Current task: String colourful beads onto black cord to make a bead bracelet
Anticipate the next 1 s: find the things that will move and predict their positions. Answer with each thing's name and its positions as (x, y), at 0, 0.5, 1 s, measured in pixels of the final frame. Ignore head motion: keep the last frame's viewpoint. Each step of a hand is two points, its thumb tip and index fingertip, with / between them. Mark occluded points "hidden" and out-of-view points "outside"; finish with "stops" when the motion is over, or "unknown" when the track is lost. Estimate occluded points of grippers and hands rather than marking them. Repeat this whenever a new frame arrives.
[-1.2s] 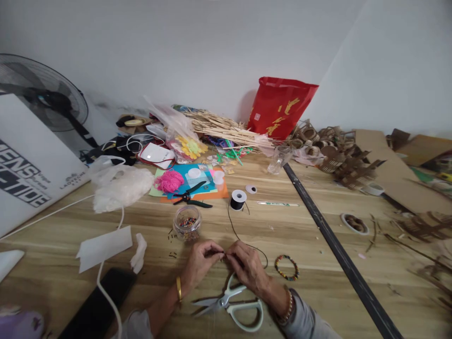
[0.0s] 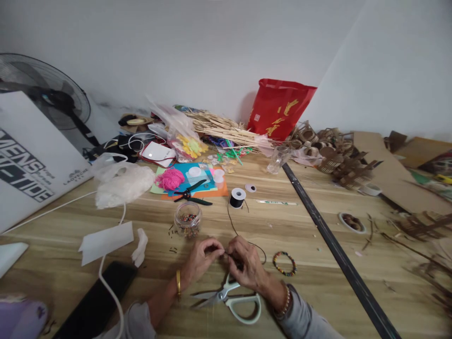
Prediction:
black cord: (250, 243) (250, 242) (236, 233)
left hand: (224, 251)/(223, 256) (224, 250)/(223, 255) (215, 239)/(220, 240)
right hand: (229, 257)/(229, 259) (226, 256)/(226, 257) (234, 246)/(231, 250)

